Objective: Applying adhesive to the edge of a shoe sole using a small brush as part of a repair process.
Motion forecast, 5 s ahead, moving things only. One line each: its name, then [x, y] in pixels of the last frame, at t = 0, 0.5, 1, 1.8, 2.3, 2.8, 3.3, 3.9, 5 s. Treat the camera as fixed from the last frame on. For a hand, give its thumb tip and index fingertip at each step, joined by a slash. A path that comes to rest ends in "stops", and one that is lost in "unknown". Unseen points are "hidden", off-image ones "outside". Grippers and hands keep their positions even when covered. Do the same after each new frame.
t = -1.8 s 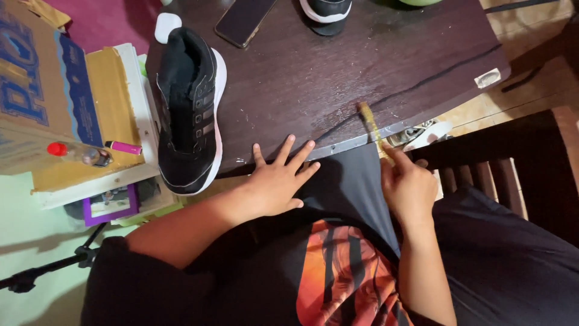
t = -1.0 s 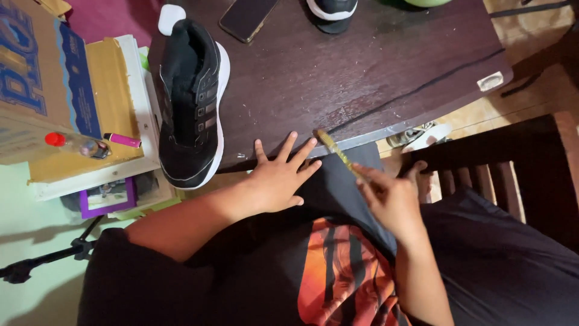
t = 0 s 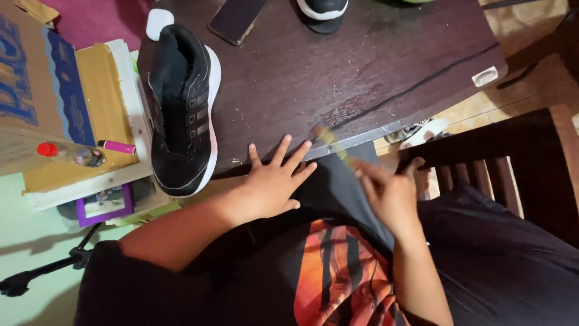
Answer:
yellow toothbrush: [339, 151] [342, 151] [343, 146] [369, 132] [338, 144] [342, 152] [373, 129] [396, 110] hidden
black shoelace: [405, 90] [410, 91] [394, 100] [406, 95] [404, 91] [403, 95] [401, 92] [410, 92] [382, 66]
left hand: [295, 205]/[310, 166] [295, 206]/[310, 167] [301, 194]/[315, 153] [301, 172]/[312, 142] [298, 187]/[312, 149] [292, 189]/[310, 154] [294, 190]/[311, 151] [294, 192]/[310, 152] [289, 201]/[309, 153]
right hand: [356, 175]/[356, 168] [359, 180]/[355, 171] [356, 175]/[355, 166] [379, 167]/[378, 156] [357, 172]/[355, 164] [365, 190]/[362, 175] [385, 163]/[382, 150] [400, 141]/[403, 131] outside

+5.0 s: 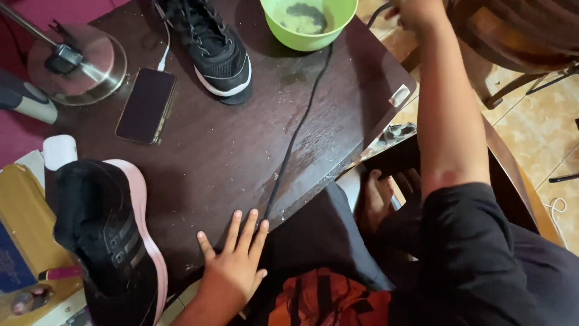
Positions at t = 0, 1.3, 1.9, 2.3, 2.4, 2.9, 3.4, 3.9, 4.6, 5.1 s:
yellow toothbrush: hidden [304, 182] [314, 168] [314, 165] [299, 193] [317, 148] [340, 98] [321, 138] [292, 199] [297, 204]
black shoelace: [306, 114] [299, 134] [327, 156] [314, 136] [314, 138] [309, 133] [302, 114] [310, 114] [310, 124] [313, 127]
right hand: [394, 1]/[395, 7] [337, 197]/[329, 189] [341, 196]/[333, 187] [340, 193]/[331, 184] [330, 203]/[320, 195] [351, 163]/[342, 157] [382, 111]/[363, 99] [403, 38]/[410, 26] [331, 198]/[313, 193] [333, 210]/[322, 203]

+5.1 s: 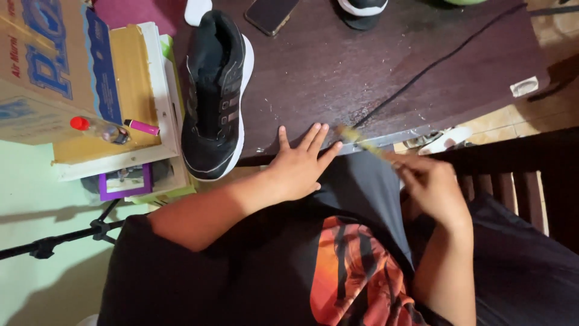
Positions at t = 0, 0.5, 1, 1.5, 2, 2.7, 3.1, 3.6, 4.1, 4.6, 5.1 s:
yellow toothbrush: [365, 144] [388, 122] [382, 126] [368, 145] [372, 153] [392, 124] [384, 137] [399, 123] [392, 123] [463, 96] outside
black shoelace: [429, 67] [422, 76] [411, 82] [419, 75] [420, 76] [414, 78] [421, 76] [423, 72] [414, 67] [428, 80] [431, 80]
right hand: [399, 163]/[390, 153] [407, 159]/[400, 143] [400, 159]/[393, 145] [400, 169]/[394, 159] [407, 177]/[399, 164] [411, 162]/[405, 148] [407, 169]/[401, 153] [412, 164]/[408, 150] [412, 158]/[407, 143] [460, 126]/[458, 122] [569, 0]/[556, 3]

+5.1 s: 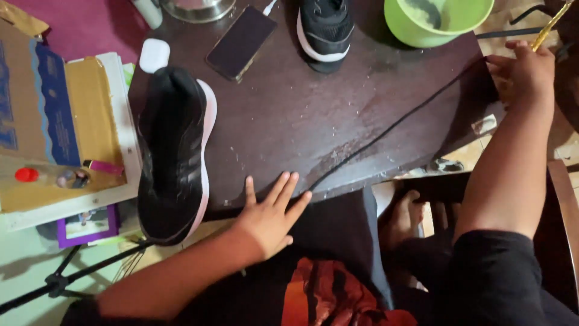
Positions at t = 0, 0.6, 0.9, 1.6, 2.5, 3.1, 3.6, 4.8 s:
yellow toothbrush: [549, 27] [501, 15] outside [361, 177] [359, 172] [354, 186] [363, 178] [354, 173]
black shoelace: [398, 121] [401, 123] [398, 114] [385, 121] [378, 124] [381, 124] [379, 130] [378, 130]
right hand: [517, 46]/[505, 47] [484, 31]/[482, 36] outside [393, 203]/[385, 181] [370, 206]/[367, 194] [371, 222]/[365, 206] [378, 213]/[370, 199] [373, 205]/[365, 188]

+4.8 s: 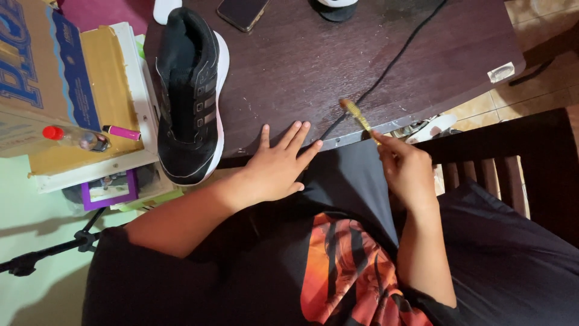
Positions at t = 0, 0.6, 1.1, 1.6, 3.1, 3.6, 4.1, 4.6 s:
yellow toothbrush: [362, 120] [373, 124] [343, 142] [338, 143] [345, 140] [370, 114] [358, 130] [341, 146]
black shoelace: [386, 71] [393, 65] [394, 68] stops
right hand: [380, 152]/[373, 136] [388, 156]/[380, 145] [373, 162]/[371, 162] [366, 163]/[357, 150] [371, 164]/[360, 153] [383, 153]/[375, 143] [383, 156]/[375, 141] [369, 165]/[362, 153]

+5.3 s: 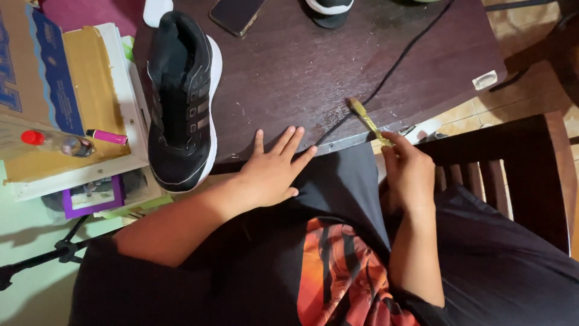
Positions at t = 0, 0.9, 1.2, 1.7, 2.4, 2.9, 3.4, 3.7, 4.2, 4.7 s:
yellow toothbrush: [370, 123] [354, 137] [347, 136] [381, 110] [364, 119] [366, 114] [365, 113] [361, 117] [372, 107] [337, 142]
black shoelace: [390, 73] [392, 76] [395, 80] [395, 73] [397, 67] [394, 70] [401, 60] stops
right hand: [380, 157]/[376, 146] [393, 146]/[385, 137] [377, 127]/[380, 124] [402, 114]/[398, 113] [386, 117]/[387, 114] [389, 112]/[393, 108] [385, 113]/[389, 112] [385, 119]/[385, 115] [394, 112]/[398, 111] [366, 132]/[368, 131]

